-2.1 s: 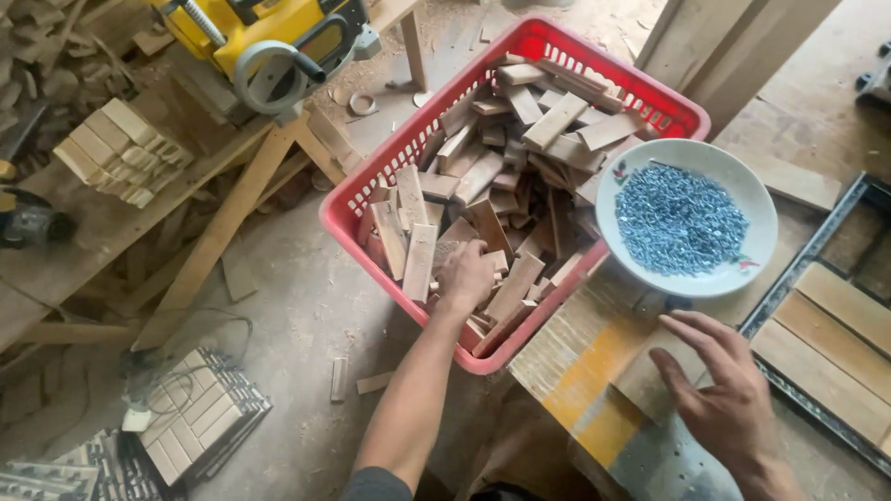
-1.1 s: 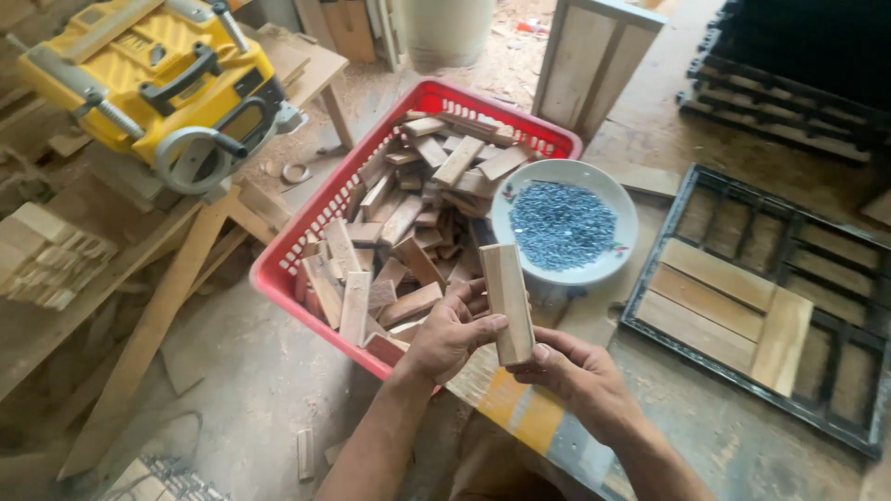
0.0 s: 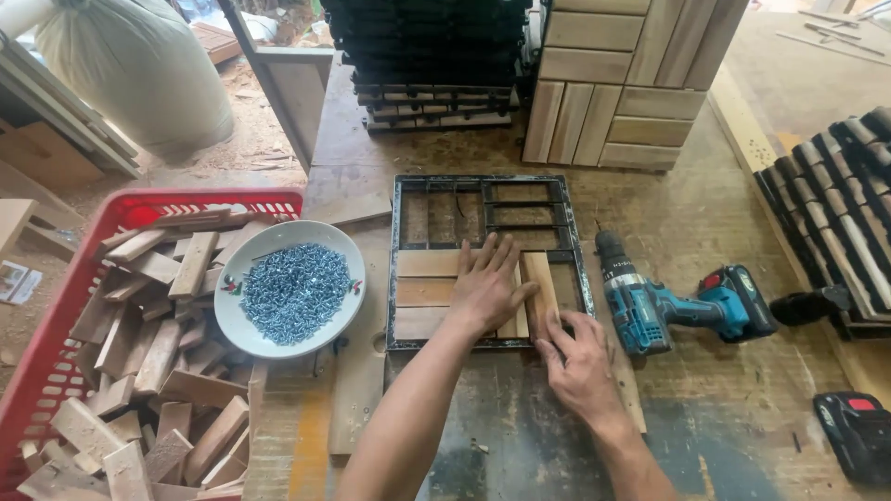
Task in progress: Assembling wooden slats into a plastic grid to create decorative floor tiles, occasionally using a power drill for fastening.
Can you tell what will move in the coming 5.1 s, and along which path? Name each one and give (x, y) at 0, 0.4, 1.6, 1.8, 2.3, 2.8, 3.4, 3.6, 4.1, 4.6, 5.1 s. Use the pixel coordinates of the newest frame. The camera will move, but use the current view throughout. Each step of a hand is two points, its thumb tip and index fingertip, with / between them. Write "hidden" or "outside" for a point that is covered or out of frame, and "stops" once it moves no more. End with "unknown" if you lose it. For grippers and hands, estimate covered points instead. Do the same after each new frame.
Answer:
tan wooden slat: hidden hidden hidden hidden hidden (143, 446) (145, 478) (155, 488) (168, 436) (381, 334) (573, 302)
left hand: (539, 280)/(517, 241) (541, 275)/(530, 247) (130, 475)/(135, 454) (234, 445)/(240, 440) (256, 426)/(253, 422) (152, 473)/(121, 429) (128, 459)/(60, 429) (89, 456)/(105, 440) (156, 454)/(136, 424) (357, 346)/(356, 330) (558, 308)/(536, 258)
right hand: (540, 342)/(544, 314) (544, 329)/(540, 317) (307, 455)/(286, 425) (240, 489)/(218, 462) (249, 464)/(227, 449) (180, 483)/(174, 443) outside/(195, 469) outside/(200, 479) (214, 473)/(215, 426) (412, 328)/(391, 303) (583, 332)/(595, 315)

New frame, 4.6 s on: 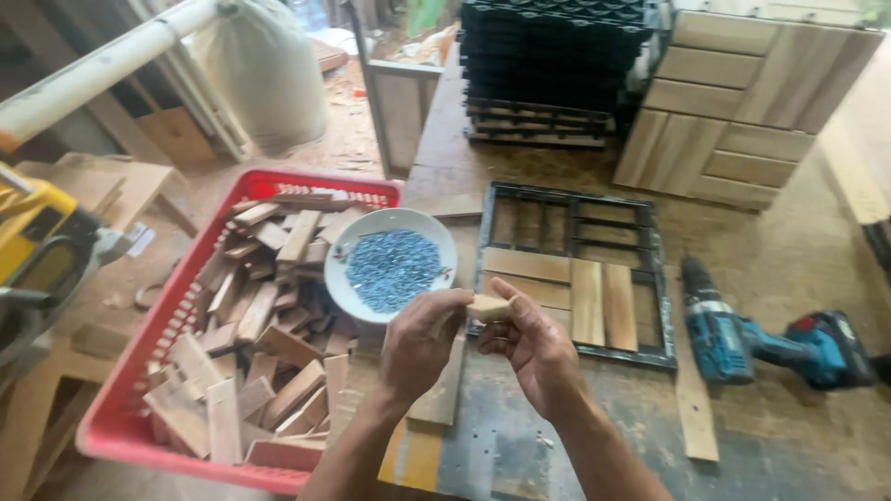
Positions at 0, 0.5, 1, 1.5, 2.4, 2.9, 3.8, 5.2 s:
tan wooden slat: (487, 306) (654, 319) (664, 313) (650, 301) (649, 305) hidden hidden hidden
left hand: (465, 313)/(470, 297) (641, 320)/(621, 272) (637, 284)/(618, 253) (625, 276)/(620, 254) (628, 300)/(602, 263) (589, 291)/(534, 243) (541, 284)/(486, 251) (355, 382)/(338, 379)
right hand: (519, 303)/(493, 284) (663, 348)/(675, 335) (654, 353)/(685, 332) (635, 343)/(645, 307) (660, 357)/(637, 323) (579, 283)/(599, 253) (578, 366)/(584, 280) (328, 358)/(312, 341)

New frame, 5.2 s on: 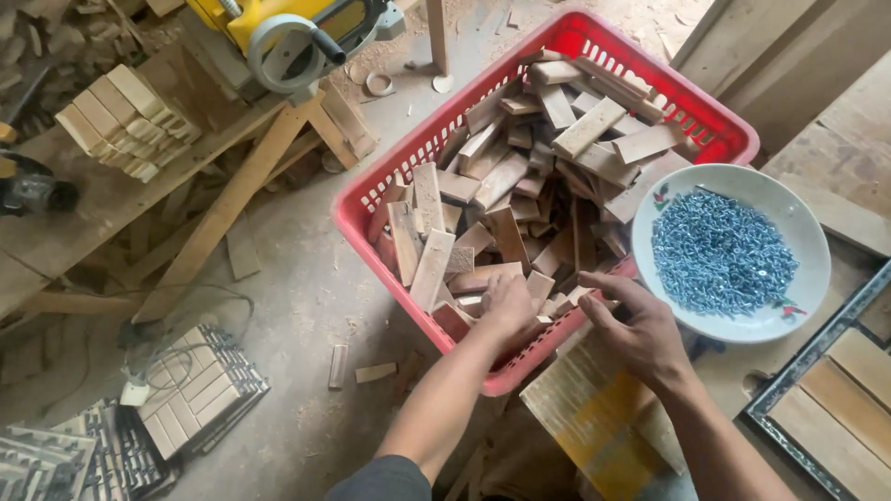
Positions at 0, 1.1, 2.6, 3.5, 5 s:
brown wooden slat: (529, 298) (611, 276) outside outside outside
left hand: (543, 305)/(524, 287) (633, 305)/(556, 223) outside outside outside
right hand: (586, 301)/(579, 273) (659, 293)/(615, 295) outside outside outside

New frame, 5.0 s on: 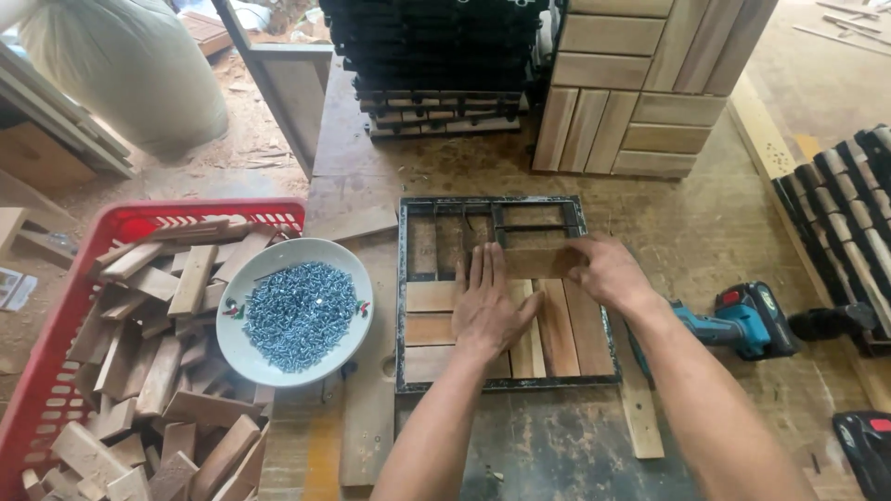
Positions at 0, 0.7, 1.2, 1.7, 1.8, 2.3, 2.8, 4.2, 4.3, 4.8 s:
brown wooden slat: (540, 262) (488, 239) (487, 233) (482, 233) (481, 231) (482, 228) (482, 232) (458, 231) (459, 231) (462, 223)
left hand: (543, 296)/(498, 249) (470, 277)/(442, 236) (463, 275)/(438, 239) (445, 274)/(428, 242) (449, 274)/(431, 242) (452, 270)/(437, 241) (452, 268)/(441, 240) (432, 288)/(414, 265) (432, 289)/(414, 263) (297, 400)/(275, 376)
right hand: (569, 272)/(566, 245) (499, 256)/(506, 248) (466, 265)/(488, 248) (461, 270)/(478, 259) (457, 264)/(473, 257) (450, 248)/(472, 229) (461, 262)/(476, 238) (431, 263)/(450, 245) stops

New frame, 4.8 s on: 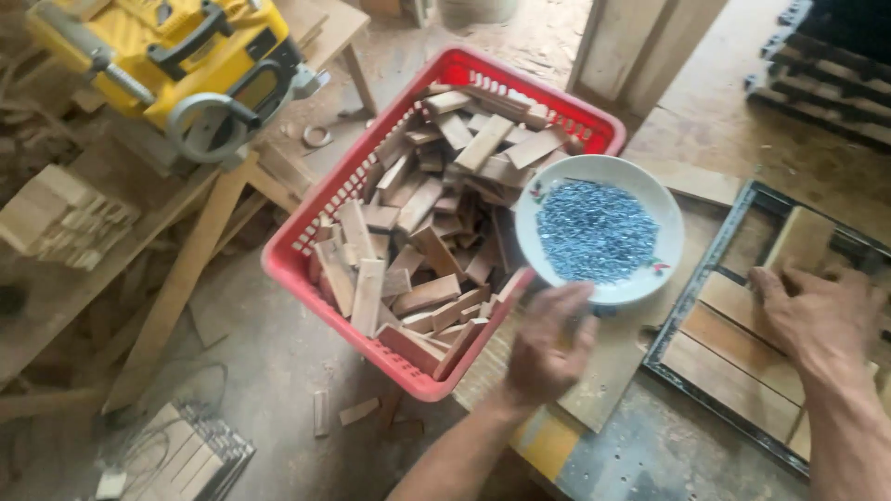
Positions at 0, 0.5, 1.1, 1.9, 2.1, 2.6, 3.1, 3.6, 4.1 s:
brown wooden slat: (799, 246) (783, 255) stops
pale yellowish wooden slat: hidden (460, 305) (438, 297) (438, 302) (439, 319) (572, 348) (839, 305) (834, 270) (823, 275)
left hand: (589, 318)/(590, 286) (447, 303)/(446, 300) (406, 291)/(410, 298) (438, 303)/(432, 287) (440, 312)/(442, 281) (531, 336)/(542, 320) (787, 390)/(771, 329) (775, 388)/(767, 324) (823, 386)/(799, 303)
right hand: (753, 265)/(782, 267) (457, 302)/(449, 287) (456, 311)/(446, 273) (460, 316)/(455, 280) (445, 297)/(450, 262) (596, 383)/(584, 354) (813, 320)/(848, 314) (772, 294)/(798, 304) (802, 318)/(812, 290)

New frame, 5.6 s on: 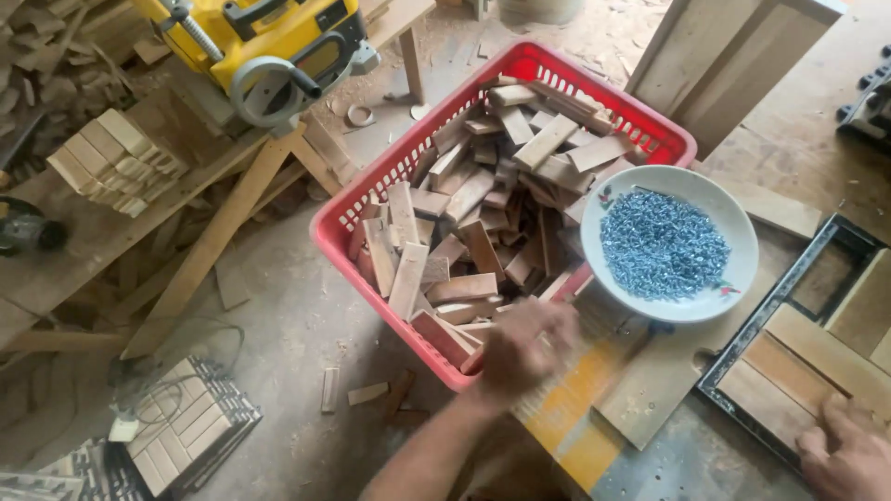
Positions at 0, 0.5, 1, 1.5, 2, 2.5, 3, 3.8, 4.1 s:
light brown wooden slat: (462, 288) (472, 281) (504, 259) (746, 391) outside (851, 257) (856, 253) (844, 256) (844, 256)
left hand: (556, 319)/(566, 331) (471, 286)/(474, 275) (500, 240)/(488, 211) (669, 259)/(668, 245) (800, 384)/(780, 320) (799, 378)/(780, 313) (792, 380)/(781, 312) (834, 386)/(814, 307) (821, 372)/(812, 318)
right hand: (811, 425)/(825, 407) (720, 403)/(747, 383) (660, 375)/(660, 326) (768, 443)/(739, 394) (864, 311)/(869, 300) (809, 270)/(845, 283) (790, 263)/(829, 273) (845, 236)/(855, 221) (820, 266)/(868, 245)

